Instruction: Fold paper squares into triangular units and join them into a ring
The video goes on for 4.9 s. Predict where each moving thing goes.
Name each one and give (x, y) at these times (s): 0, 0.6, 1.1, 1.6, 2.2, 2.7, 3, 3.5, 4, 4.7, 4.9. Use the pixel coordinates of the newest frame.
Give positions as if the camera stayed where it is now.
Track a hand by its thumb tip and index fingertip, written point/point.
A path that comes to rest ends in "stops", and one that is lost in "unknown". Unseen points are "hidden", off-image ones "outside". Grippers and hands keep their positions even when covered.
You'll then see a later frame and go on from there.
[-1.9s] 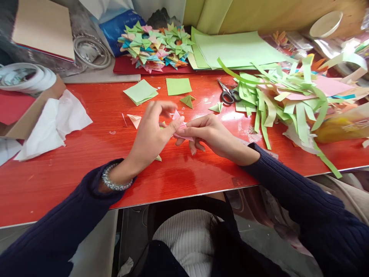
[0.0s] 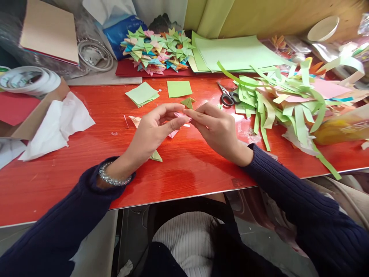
pink folded paper triangle: (183, 118) (181, 121) (179, 127) (181, 124) (178, 128) (185, 131) (165, 110) (173, 120) (184, 112) (186, 117) (182, 126)
left hand: (185, 117)/(185, 108) (177, 113)/(178, 119) (181, 120)/(179, 127) (186, 123)/(179, 128) (180, 121)/(181, 130) (190, 124)/(183, 126) (177, 108)/(166, 114) (182, 116)/(176, 130) (180, 119)/(187, 111) (185, 122)/(187, 122) (187, 124)/(182, 127)
right hand: (189, 117)/(182, 117) (181, 124)/(182, 132) (176, 129)/(181, 135) (178, 127)/(186, 132) (177, 130)/(182, 135) (183, 130)/(183, 136) (174, 126)/(172, 128) (175, 128)/(179, 138) (182, 115)/(181, 123) (179, 119)/(187, 130) (180, 128)/(184, 136)

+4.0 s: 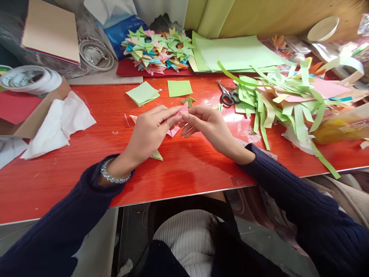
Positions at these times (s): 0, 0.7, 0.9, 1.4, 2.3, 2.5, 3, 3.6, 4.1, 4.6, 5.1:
pink folded paper triangle: (184, 111) (186, 115) (182, 124) (179, 125) (204, 91) (190, 104) (179, 121) stops
chain of joined paper triangles: (157, 154) (157, 154) (157, 154) (157, 154) (157, 154) (157, 154) (156, 140) (164, 129) (176, 126) (179, 122) (179, 122)
green folded paper triangle: (189, 101) (189, 101) (189, 101) (189, 101) (189, 101) (189, 101) (190, 101) (195, 101) (198, 99) (200, 100) (201, 100)
left hand: (181, 118)/(187, 110) (185, 121)/(187, 121) (187, 123)/(182, 126) (176, 115)/(178, 127) (168, 113)/(172, 117) (170, 115)/(173, 113) (170, 131)/(170, 121) (176, 117)/(167, 107) (180, 114)/(179, 112) stops
right hand: (183, 114)/(181, 122) (180, 118)/(187, 129) (180, 127)/(184, 135) (174, 129)/(181, 138) (201, 93)/(206, 100) (191, 103)/(199, 114) (190, 101)/(188, 102) (190, 104)/(194, 102) (192, 103)/(193, 93) (195, 108)/(190, 105) (196, 106)/(190, 102)

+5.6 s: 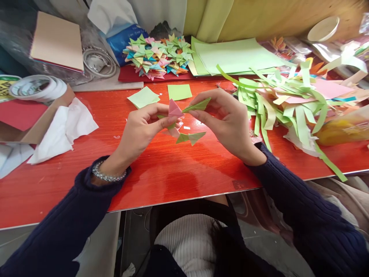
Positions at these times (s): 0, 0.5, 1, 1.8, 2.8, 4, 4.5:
chain of joined paper triangles: (175, 131) (118, 102) (162, 133) (171, 133) (173, 137) (171, 126) (171, 126)
green folded paper triangle: (198, 105) (176, 140) (171, 141) (162, 142) stops
light green folded paper triangle: hidden (216, 112) (216, 115) (193, 109) (186, 117) (197, 121) (198, 123)
left hand: (178, 117)/(180, 114) (110, 68)/(114, 70) (164, 109)/(165, 111) (172, 112)/(173, 111) (178, 120)/(178, 117) (177, 130)/(176, 124) (177, 130)/(177, 124)
right hand: (190, 113)/(189, 107) (184, 138)/(179, 130) (217, 110)/(219, 107) (190, 122)/(195, 112) (182, 123)/(197, 124) (193, 126)/(185, 120) (194, 124)/(186, 122)

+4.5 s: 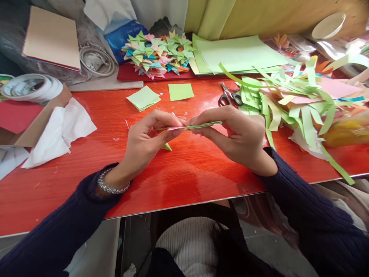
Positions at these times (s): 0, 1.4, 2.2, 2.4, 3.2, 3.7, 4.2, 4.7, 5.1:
chain of joined paper triangles: (174, 129) (176, 133) (176, 134) (176, 134) (177, 136) stops
light green folded paper triangle: (203, 125) (206, 122) (204, 121) (206, 124) (209, 136) (210, 147) (209, 152) (208, 136) (207, 135)
left hand: (180, 133)/(180, 127) (186, 134)/(181, 130) (185, 137)/(182, 132) (184, 136)/(183, 132) (182, 136)/(185, 135) (183, 136)/(182, 134) (183, 135)/(182, 134) (184, 138)/(184, 135) (181, 138)/(185, 133)
right hand: (198, 127)/(190, 125) (197, 130)/(192, 124) (195, 130)/(194, 125) (197, 133)/(192, 127) (206, 131)/(190, 138) (209, 141)/(191, 142) (206, 145)/(191, 144) (204, 133)/(189, 138) (201, 134)/(188, 136)

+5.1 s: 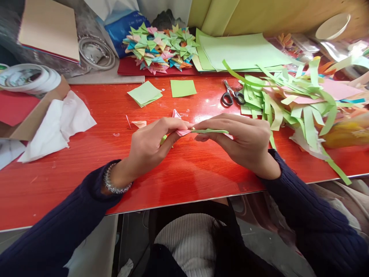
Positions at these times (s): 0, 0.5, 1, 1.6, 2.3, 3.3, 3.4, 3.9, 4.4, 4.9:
light green folded paper triangle: (211, 132) (209, 134) (202, 128) (203, 128) (203, 128) (200, 131) (200, 131) (201, 130) (204, 133) (199, 133)
right hand: (205, 131)/(192, 132) (206, 132)/(190, 131) (204, 131)/(187, 134) (200, 131)/(187, 130) (199, 132)/(191, 127) (193, 133)/(194, 131) (193, 134)/(194, 132) (196, 132)/(195, 128) (197, 134)/(192, 137) (199, 132)/(194, 132)

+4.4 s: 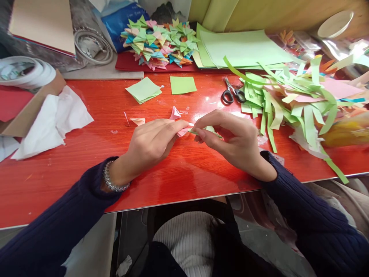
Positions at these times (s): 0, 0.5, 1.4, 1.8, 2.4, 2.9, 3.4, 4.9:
light green folded paper triangle: (205, 131) (199, 131) (198, 133) (206, 126) (213, 131) (213, 132) (215, 134) (204, 137)
left hand: (182, 133)/(192, 128) (183, 133)/(191, 127) (190, 134)/(196, 131) (185, 132)/(198, 129) (191, 136)/(189, 136) (191, 137)/(183, 136) (186, 134)/(184, 138) (190, 135)/(183, 139)
right hand: (197, 132)/(192, 135) (199, 129)/(194, 129) (198, 116)/(193, 127) (195, 131)/(190, 132) (205, 131)/(195, 132) (204, 134)/(195, 134) (206, 135)/(194, 134) (199, 137)/(188, 139)

